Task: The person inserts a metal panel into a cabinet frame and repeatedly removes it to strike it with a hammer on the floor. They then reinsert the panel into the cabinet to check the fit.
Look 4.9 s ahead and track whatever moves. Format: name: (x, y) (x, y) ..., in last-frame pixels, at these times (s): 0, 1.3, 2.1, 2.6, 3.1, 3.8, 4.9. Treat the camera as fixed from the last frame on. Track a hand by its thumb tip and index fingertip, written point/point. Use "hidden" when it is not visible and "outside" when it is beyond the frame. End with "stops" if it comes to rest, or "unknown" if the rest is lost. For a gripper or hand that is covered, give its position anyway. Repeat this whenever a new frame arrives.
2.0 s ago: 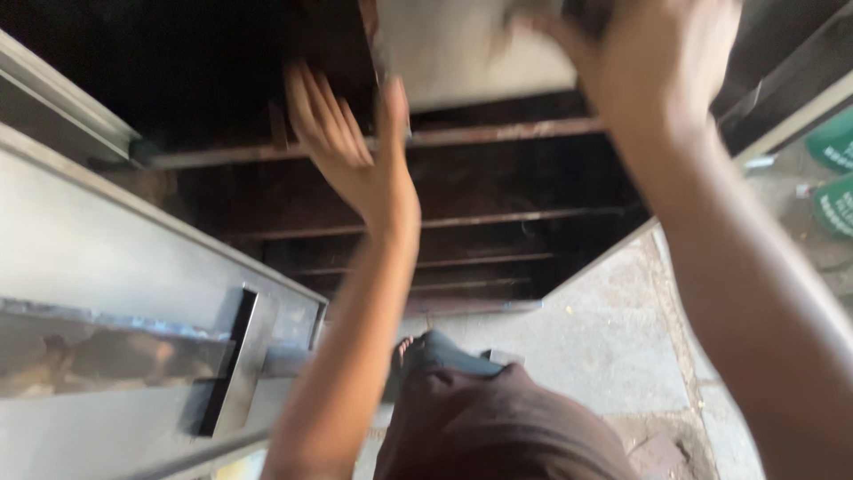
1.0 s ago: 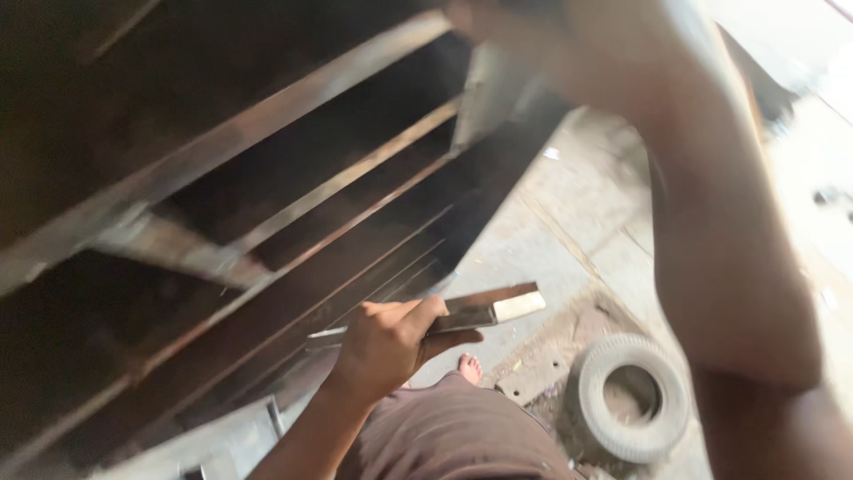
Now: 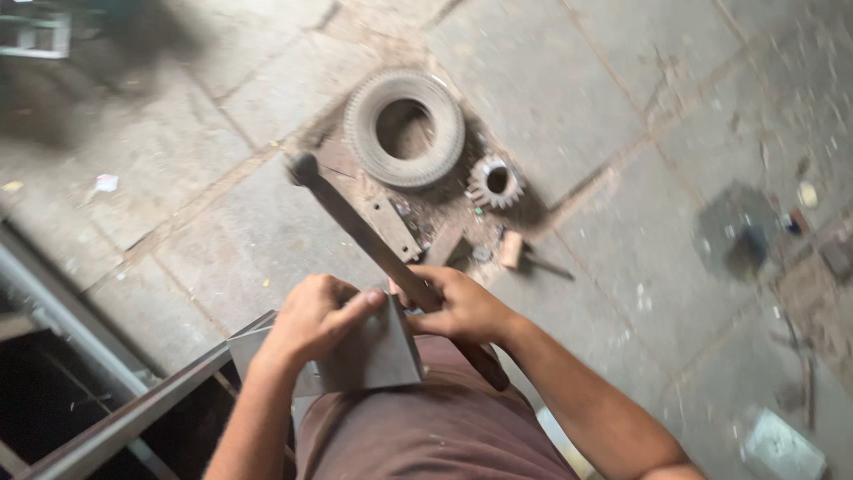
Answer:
rectangular sheet-metal panel: (349, 351) (365, 253) (354, 259) (361, 216) (366, 240) (366, 230) (368, 230)
ball-peen hammer with wooden handle: (389, 264) (493, 231) hidden hidden (487, 288) (443, 260) (437, 257)
thin pointed metal file: hidden hidden hidden hidden (487, 302) (466, 303) (466, 303)
left hand: (379, 297)/(357, 312) (377, 248)/(401, 254) (371, 267)/(354, 268) (373, 219)/(368, 218) (379, 246)/(376, 246) (381, 233)/(377, 234) (383, 232)/(375, 239)
right hand: (403, 325)/(397, 298) (459, 276)/(477, 259) unknown

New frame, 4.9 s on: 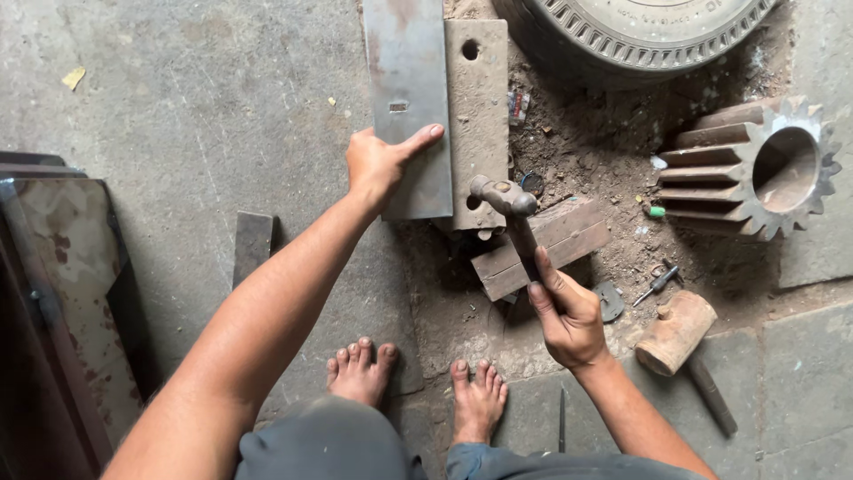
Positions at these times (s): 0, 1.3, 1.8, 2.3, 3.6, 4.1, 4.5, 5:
rectangular sheet-metal panel: (407, 101) (402, 127) stops
ball-peen hammer with wooden handle: (533, 260) (484, 306) (495, 303) (497, 284) (506, 279) (504, 262) (498, 252) (512, 251)
left hand: (441, 127)/(407, 137) (429, 151)/(407, 157) (428, 146)/(409, 153) (429, 148)/(404, 154) (431, 146)/(412, 149) (429, 146)/(396, 164) (431, 145)/(409, 152) (429, 145)/(407, 160)
right hand: (532, 287)/(538, 246) (493, 332)/(486, 300) (503, 332)/(499, 298) (507, 309)/(501, 275) (513, 300)/(508, 264) (510, 289)/(506, 252) (510, 276)/(507, 236) (508, 268)/(511, 227)

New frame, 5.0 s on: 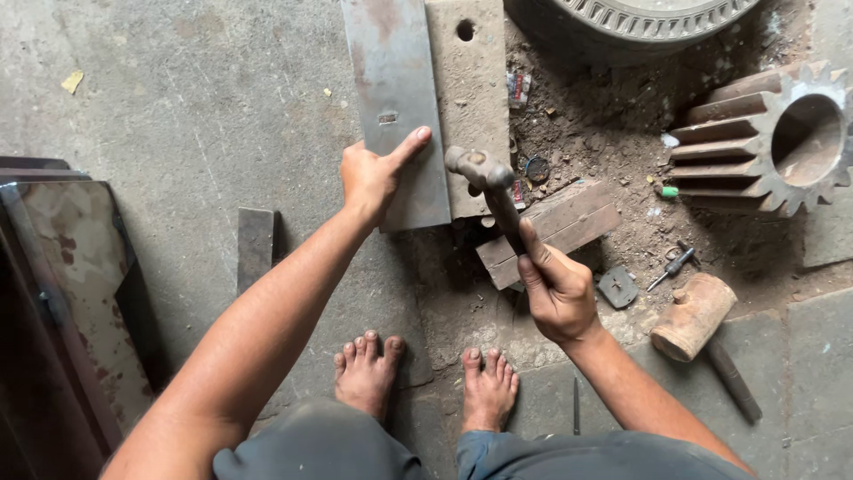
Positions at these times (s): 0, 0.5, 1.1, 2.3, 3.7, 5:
ball-peen hammer with wooden handle: (517, 237) (506, 204) (500, 199) (494, 182) (507, 236) (530, 240)
left hand: (427, 132)/(407, 149) (427, 129)/(405, 150) (424, 130)/(399, 158) (423, 128)/(406, 159) (422, 125)/(399, 151) (412, 116)/(403, 135)
right hand: (514, 255)/(514, 213) (512, 234)/(510, 190) (502, 226)/(503, 182) (500, 209)/(503, 167) (509, 257)/(510, 214) (531, 267)/(536, 228)

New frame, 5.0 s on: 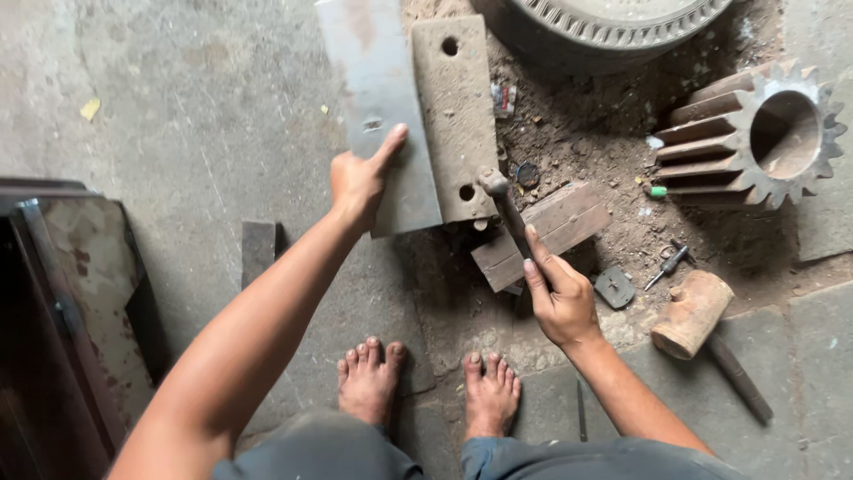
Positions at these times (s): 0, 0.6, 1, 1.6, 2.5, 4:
rectangular sheet-metal panel: (380, 115) (358, 116) (361, 138) outside hidden hidden
ball-peen hammer with wooden handle: (524, 243) (524, 256) (506, 265) (506, 265) (506, 265) hidden
thin pointed metal file: (581, 412) (581, 412) (581, 412) (686, 274) hidden hidden
left hand: (404, 127)/(398, 147) (326, 124)/(371, 173) (325, 127)/(394, 154) outside unknown
right hand: (526, 269)/(529, 231) (564, 327)/(569, 312) (465, 343)/(505, 328) (690, 295)/(684, 266) unknown

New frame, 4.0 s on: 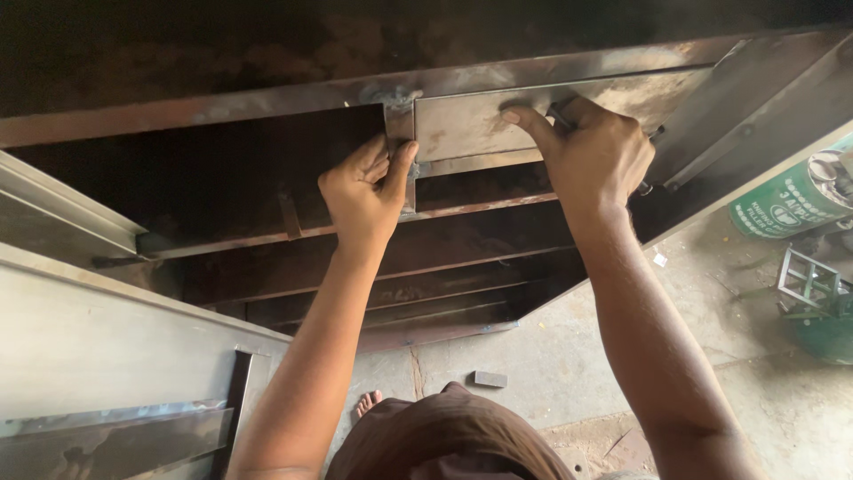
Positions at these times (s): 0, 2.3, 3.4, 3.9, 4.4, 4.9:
rectangular sheet-metal panel: (540, 117) (457, 107) (495, 94) (485, 93) (489, 93) (498, 242)
thin pointed metal file: (626, 124) hidden (535, 152) (531, 160) (537, 161) (552, 301)
left hand: (416, 146)/(406, 134) (401, 127)/(380, 123) (379, 135)/(363, 136) (364, 135)/(347, 146) (372, 136)/(354, 141) (534, 244)/(497, 165)
right hand: (507, 112)/(555, 113) (476, 98)/(526, 90) (453, 108)/(499, 130) (452, 112)/(498, 136) (457, 113)/(504, 136) (469, 275)/(501, 270)

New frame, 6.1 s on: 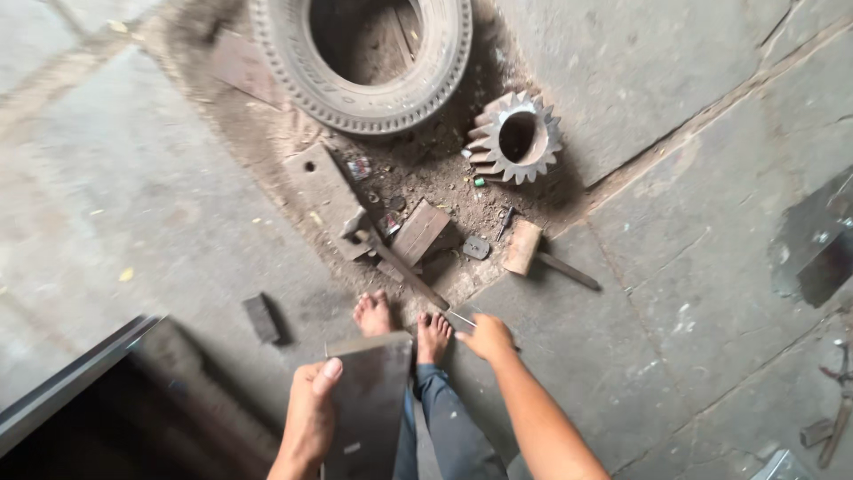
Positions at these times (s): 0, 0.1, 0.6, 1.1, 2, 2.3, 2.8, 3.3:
rectangular sheet-metal panel: (365, 420) (374, 380) (359, 346) (438, 241) (425, 182) (413, 187) (422, 190) (422, 188)
ball-peen hammer with wooden handle: (396, 263) (396, 263) (413, 266) (590, 271) (541, 210) (531, 197) (517, 189) (521, 181)
thin pointed metal file: (473, 325) (442, 293) hidden hidden (521, 245) (523, 234) (519, 222) (520, 218)
left hand: (346, 336)/(369, 362) (352, 307)/(381, 334) (354, 279)/(363, 285) (480, 176)/(457, 199) (457, 125)/(442, 143) (448, 135)/(443, 131) (460, 131)/(451, 142) (458, 127)/(448, 143)
right hand: (438, 328)/(458, 311) (411, 298)/(431, 268) (413, 291)/(433, 299) (563, 290)/(562, 296) (525, 244)/(513, 227) (521, 243)/(536, 214) (522, 226)/(525, 194) (524, 220)/(532, 190)

